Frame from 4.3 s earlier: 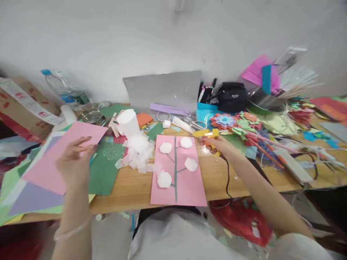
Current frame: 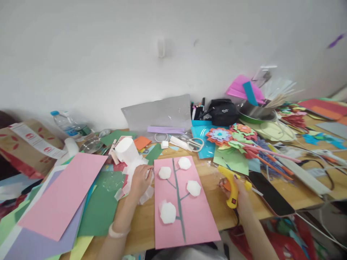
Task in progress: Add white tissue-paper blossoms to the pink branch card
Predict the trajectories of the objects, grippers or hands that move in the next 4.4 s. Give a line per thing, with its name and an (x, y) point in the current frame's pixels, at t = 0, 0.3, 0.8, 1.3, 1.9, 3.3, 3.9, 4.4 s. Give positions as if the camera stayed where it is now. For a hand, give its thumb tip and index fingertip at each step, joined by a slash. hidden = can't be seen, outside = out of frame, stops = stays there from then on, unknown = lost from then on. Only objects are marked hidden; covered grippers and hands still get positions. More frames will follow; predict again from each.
yellow hot glue gun: (232, 182) (232, 184) (234, 185) (234, 185) (233, 179) (201, 159) (196, 156) (192, 154)
left hand: (150, 170)/(153, 169) (153, 171)/(154, 171) (155, 171)/(156, 172) (156, 172)/(158, 171) (156, 170)/(159, 168) (168, 186)/(163, 166) (168, 190)/(163, 167) (168, 190)/(163, 166)
right hand: (232, 175)/(226, 182) (233, 179)/(225, 187) (234, 180)/(225, 187) (234, 180)/(224, 188) (234, 173)/(222, 183) (194, 159)/(203, 171) (188, 157)/(198, 167) (184, 155)/(196, 163)

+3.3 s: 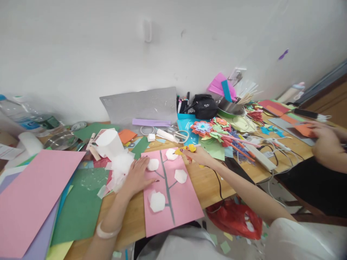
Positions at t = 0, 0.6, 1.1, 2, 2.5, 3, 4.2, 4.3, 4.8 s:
yellow hot glue gun: (187, 149) (182, 146) (179, 145) (177, 145) (176, 148) (176, 147) (172, 145) (172, 145) (173, 149)
right hand: (181, 150)/(189, 160) (176, 148)/(185, 157) (172, 147)/(182, 154) (170, 147)/(181, 155) (171, 150)/(180, 156) (171, 149)/(183, 154) (167, 147)/(178, 152) (165, 146)/(172, 151) (168, 153)/(180, 155)

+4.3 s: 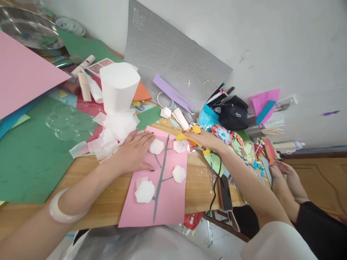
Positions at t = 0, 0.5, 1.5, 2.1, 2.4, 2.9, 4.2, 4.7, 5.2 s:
yellow hot glue gun: (190, 135) (190, 141) (197, 149) (198, 147) (197, 146) (199, 143) (197, 130) (199, 132) (204, 135)
right hand: (182, 133)/(185, 141) (183, 143)/(194, 152) (191, 150)/(200, 156) (192, 147)/(199, 157) (191, 147)/(203, 156) (193, 142)/(198, 153) (190, 128)/(197, 142) (193, 130)/(203, 144) (198, 133)/(203, 147)

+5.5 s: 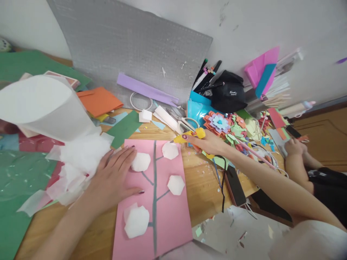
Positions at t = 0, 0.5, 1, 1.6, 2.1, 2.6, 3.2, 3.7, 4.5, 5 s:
yellow hot glue gun: (191, 137) (192, 141) (192, 143) (189, 151) (188, 152) (193, 144) (190, 153) (187, 157) (188, 166) (188, 157)
right hand: (182, 137)/(198, 151) (183, 141)/(195, 155) (184, 142)/(195, 157) (178, 154)/(190, 164) (178, 154)/(193, 166) (185, 144)/(199, 156) (181, 153)/(189, 165) (179, 159)/(185, 167) (180, 170)/(193, 175) (178, 160)/(186, 165)

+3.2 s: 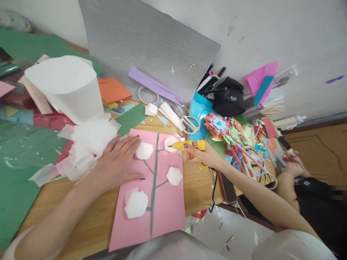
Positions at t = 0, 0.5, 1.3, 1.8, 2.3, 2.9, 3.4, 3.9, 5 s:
yellow hot glue gun: (191, 146) (188, 149) (187, 158) (188, 150) (187, 149) (194, 142) (189, 143) (192, 145) (196, 136)
right hand: (184, 144)/(188, 157) (181, 149)/(185, 159) (180, 161)/(192, 167) (180, 151)/(186, 157) (179, 151)/(188, 158) (187, 142)/(192, 152) (182, 144)/(186, 154) (183, 145)/(190, 154) (190, 133)/(200, 149)

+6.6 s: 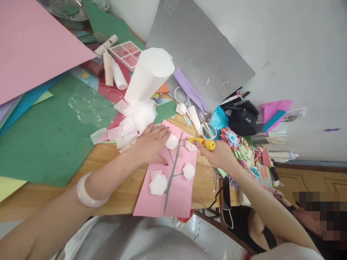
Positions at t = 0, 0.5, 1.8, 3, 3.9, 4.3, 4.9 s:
yellow hot glue gun: (202, 143) (191, 128) (225, 173) (235, 160) (227, 156) (233, 168) (229, 139)
long translucent glue stick: hidden hidden hidden (333, 100) outside outside (311, 132)
left hand: (166, 161)/(171, 133) (166, 162)/(170, 133) (186, 140)/(186, 126) (324, 127)/(294, 117) (324, 170)/(323, 167) (300, 171)/(297, 177) (175, 154)/(179, 129)
right hand: (195, 143)/(207, 156) (183, 133)/(201, 141) (222, 167)/(213, 177) (231, 164)/(226, 166) (221, 164)/(214, 164) (227, 163)/(230, 174) (220, 137)/(224, 155)

